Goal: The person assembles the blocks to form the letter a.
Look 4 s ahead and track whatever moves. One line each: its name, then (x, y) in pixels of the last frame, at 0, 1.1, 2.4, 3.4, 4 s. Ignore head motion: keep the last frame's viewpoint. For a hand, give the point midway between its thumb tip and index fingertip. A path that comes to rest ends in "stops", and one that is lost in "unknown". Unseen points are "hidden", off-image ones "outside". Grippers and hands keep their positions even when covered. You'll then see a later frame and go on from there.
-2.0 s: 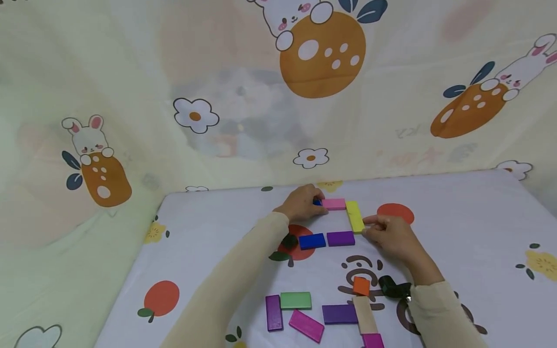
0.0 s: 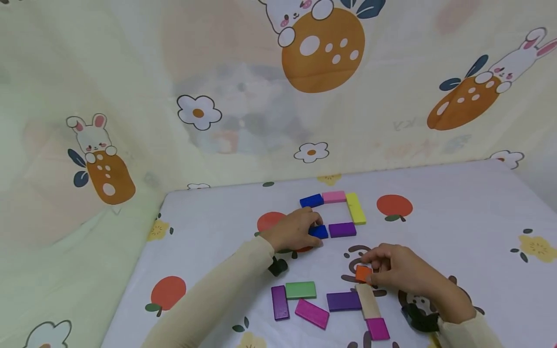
small orange block: (363, 275) (363, 274) (367, 239) (363, 232) (362, 230)
right hand: (369, 269) (368, 272) (372, 239) (373, 231) (372, 231)

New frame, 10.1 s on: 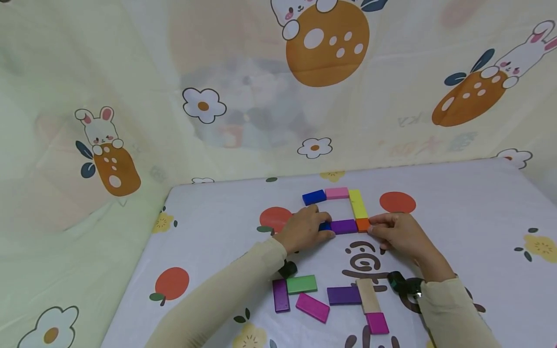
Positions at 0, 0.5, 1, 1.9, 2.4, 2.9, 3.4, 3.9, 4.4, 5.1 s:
green block: (302, 284) (302, 284) (302, 284) (302, 284) (303, 281) (303, 275) (303, 267) (303, 263) (300, 255) (299, 249)
dark purple block: (344, 296) (344, 296) (344, 296) (344, 296) (344, 296) (344, 296) (341, 294) (338, 293) (335, 304) (323, 319)
small magenta block: (377, 323) (377, 323) (377, 323) (377, 323) (377, 323) (377, 323) (370, 323) (369, 327) (373, 343) hidden
left hand: (340, 227) (339, 227) (338, 227) (305, 260) (307, 279) (307, 270) (310, 258) (312, 264) (309, 255) (309, 247)
right hand: (374, 224) (373, 224) (372, 223) (374, 234) (360, 272) (358, 276) (346, 278) (344, 296) (344, 304) (323, 313)

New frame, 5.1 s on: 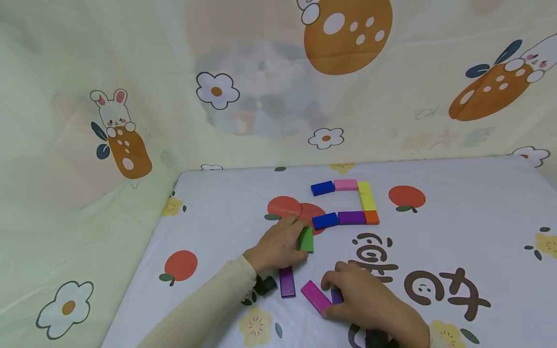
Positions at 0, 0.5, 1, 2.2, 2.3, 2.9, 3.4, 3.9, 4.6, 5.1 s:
long magenta block: (317, 298) (315, 296) (316, 280) (326, 262) stops
left hand: (317, 238) (318, 238) (318, 238) (318, 237) (318, 237) (318, 237) (318, 236) (318, 235) (327, 223) (326, 222)
right hand: (329, 302) (331, 302) (330, 284) (340, 263) stops

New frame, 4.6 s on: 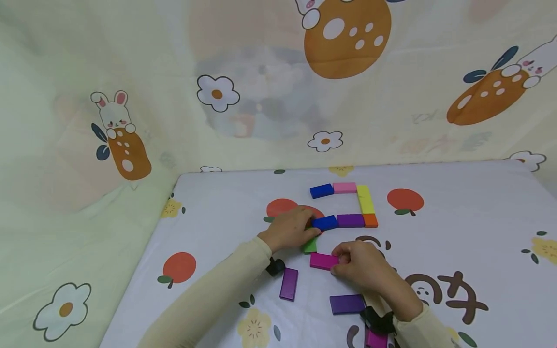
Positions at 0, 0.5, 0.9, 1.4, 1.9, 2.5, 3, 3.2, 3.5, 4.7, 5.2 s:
dark purple block: (347, 304) (347, 304) (347, 304) (347, 304) (347, 304) (347, 304) (347, 304) (347, 304) (345, 305) (354, 280) (355, 267)
violet block: (289, 284) (289, 284) (289, 284) (289, 284) (289, 284) (289, 284) (289, 284) (289, 284) (290, 282) (306, 295) (306, 294)
left hand: (326, 226) (325, 224) (325, 225) (325, 225) (324, 225) (324, 226) (314, 228) (309, 247) (306, 281) (322, 294) (322, 268)
right hand: (339, 262) (338, 261) (338, 261) (338, 261) (337, 262) (337, 261) (342, 264) (347, 278) (352, 296) (364, 275) (366, 262)

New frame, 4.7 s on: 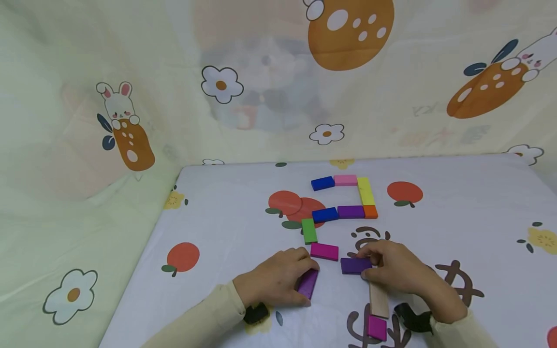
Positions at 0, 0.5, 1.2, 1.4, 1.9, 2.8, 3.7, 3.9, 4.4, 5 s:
dark purple block: (356, 266) (357, 254) stops
left hand: (323, 283) (323, 258) (327, 250) stops
right hand: (365, 265) (366, 253) (369, 249) stops

